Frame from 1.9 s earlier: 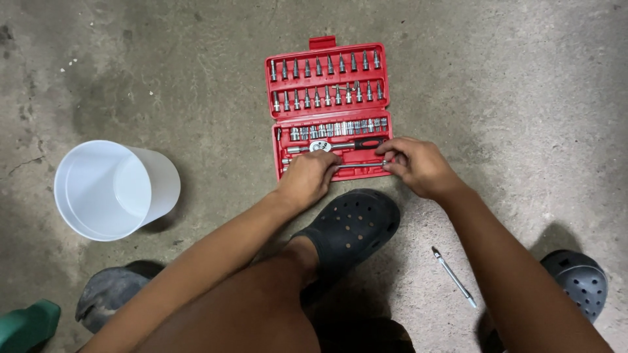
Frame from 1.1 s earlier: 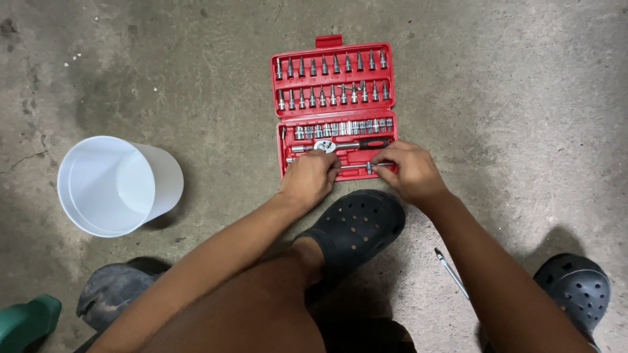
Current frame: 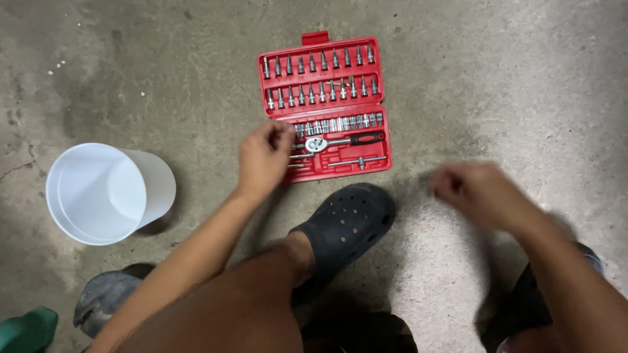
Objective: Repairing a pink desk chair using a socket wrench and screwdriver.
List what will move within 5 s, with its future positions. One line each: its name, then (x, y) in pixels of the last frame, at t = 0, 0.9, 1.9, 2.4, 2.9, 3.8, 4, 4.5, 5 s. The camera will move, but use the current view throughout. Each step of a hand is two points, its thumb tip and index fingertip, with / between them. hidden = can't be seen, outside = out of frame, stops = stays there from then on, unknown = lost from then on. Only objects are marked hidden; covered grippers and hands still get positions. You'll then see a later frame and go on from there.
long chrome flexible extension bar: (403, 235) (318, 174) (321, 177) (315, 176) (316, 176) (317, 170) stops
left hand: (293, 132)/(289, 133) (279, 178)/(277, 177) (287, 182)/(273, 182) (282, 178)/(270, 177) (283, 181)/(270, 176) (297, 176)/(298, 166) (296, 177)/(297, 165) (261, 155)/(259, 148) (272, 159)/(268, 155)
right hand: (435, 193)/(435, 194) (357, 171)/(354, 171) (358, 179)/(354, 175) (354, 180)/(349, 171) (355, 182)/(351, 176) (358, 176)/(355, 161) (361, 174)/(358, 159) (377, 168)/(396, 140) (372, 169)/(380, 145)

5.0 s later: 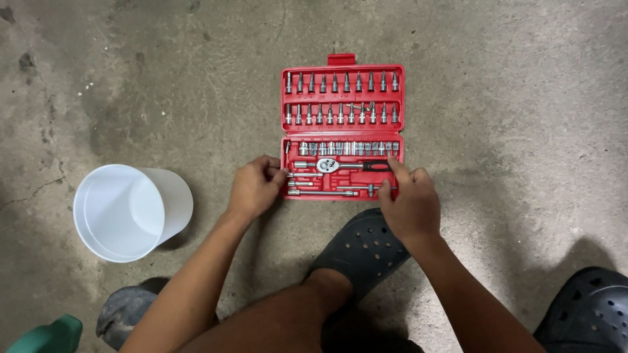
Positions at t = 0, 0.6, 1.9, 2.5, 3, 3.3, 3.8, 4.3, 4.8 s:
red socket set case: (342, 133) (342, 134) (333, 133) (340, 133) (376, 134) (357, 145) stops
left hand: (284, 173)/(280, 167) (295, 174)/(278, 169) (284, 176)/(273, 171) (282, 165)/(278, 165) (316, 157)/(311, 160) (481, 204)/(506, 176) (570, 286)/outside (510, 294)/(509, 282) (488, 302)/(485, 295)
right hand: (385, 183)/(394, 159) (389, 183)/(407, 157) (383, 171)/(395, 159) (394, 175)/(401, 170) (442, 182)/(450, 178) (518, 228)/(573, 208) outside outside outside

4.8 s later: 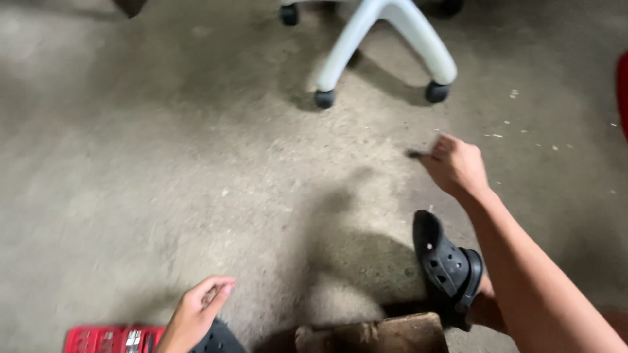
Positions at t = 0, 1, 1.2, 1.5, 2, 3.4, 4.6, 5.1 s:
black-handled socket screwdriver: (420, 155) outside outside outside outside outside outside outside
left hand: (226, 292)/(231, 286) outside outside outside outside outside outside outside
right hand: (424, 162)/(433, 159) outside outside outside (126, 347)/(135, 346) outside (147, 348)/(139, 351) outside

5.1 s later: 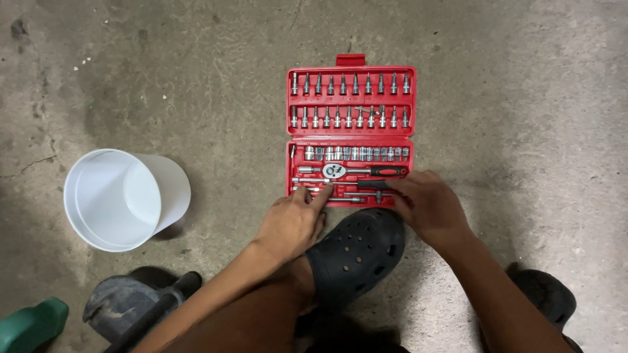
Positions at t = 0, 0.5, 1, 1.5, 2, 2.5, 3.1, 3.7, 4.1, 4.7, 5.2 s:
red socket set case: (350, 138) (350, 138) (350, 138) (350, 138) (350, 138) (350, 138) (350, 138) (350, 138) (348, 139) (347, 138) (347, 160)
left hand: (322, 217)/(327, 184) (318, 208)/(322, 174) (321, 204)/(325, 170) (325, 211)/(326, 174) (323, 208)/(325, 173) (322, 210)/(326, 172) (312, 205)/(313, 173) (310, 209)/(313, 171) (274, 158)/(266, 131) (290, 122)/(293, 109) (293, 151)/(290, 129)
right hand: (394, 198)/(390, 183) (388, 190)/(384, 177) (381, 186)/(384, 178) (379, 193)/(381, 183) (379, 194)/(380, 181) (379, 195)/(380, 183) (380, 198)/(379, 184) (377, 198)/(377, 183) (403, 125)/(418, 102) (408, 111)/(416, 98) (408, 151)/(417, 123)

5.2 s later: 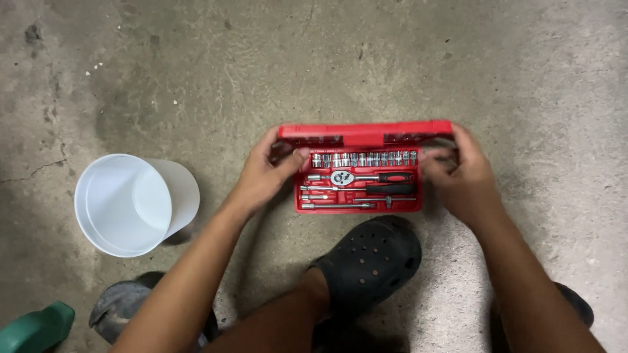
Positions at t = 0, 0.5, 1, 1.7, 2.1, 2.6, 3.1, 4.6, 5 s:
red socket set case: (361, 165) (359, 180) (359, 182) (350, 133) (352, 130) (351, 133) (348, 159) (363, 157) (351, 137)
left hand: (305, 155)/(301, 134) (303, 193)/(286, 163) (304, 201)/(291, 190) (299, 161)/(295, 148) (318, 170)/(306, 130) (324, 160)/(305, 120) (292, 151)/(283, 136) (348, 174)/(345, 135) (344, 149)/(347, 120)
right hand: (421, 156)/(430, 129) (419, 214)/(429, 167) (417, 201)/(425, 184) (412, 163)/(415, 146) (398, 152)/(412, 121) (390, 152)/(423, 115) (402, 166)/(409, 168) (390, 166)/(415, 130) (388, 158)/(384, 136)

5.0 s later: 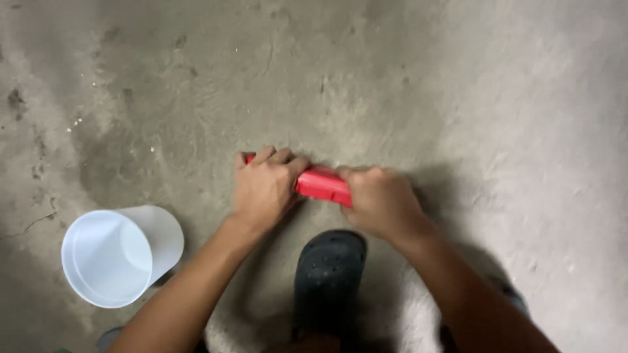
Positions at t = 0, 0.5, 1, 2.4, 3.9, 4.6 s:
red socket set case: (314, 181) outside hidden hidden hidden hidden
left hand: (309, 192)/(310, 166) outside unknown
right hand: (352, 199)/(346, 178) outside unknown

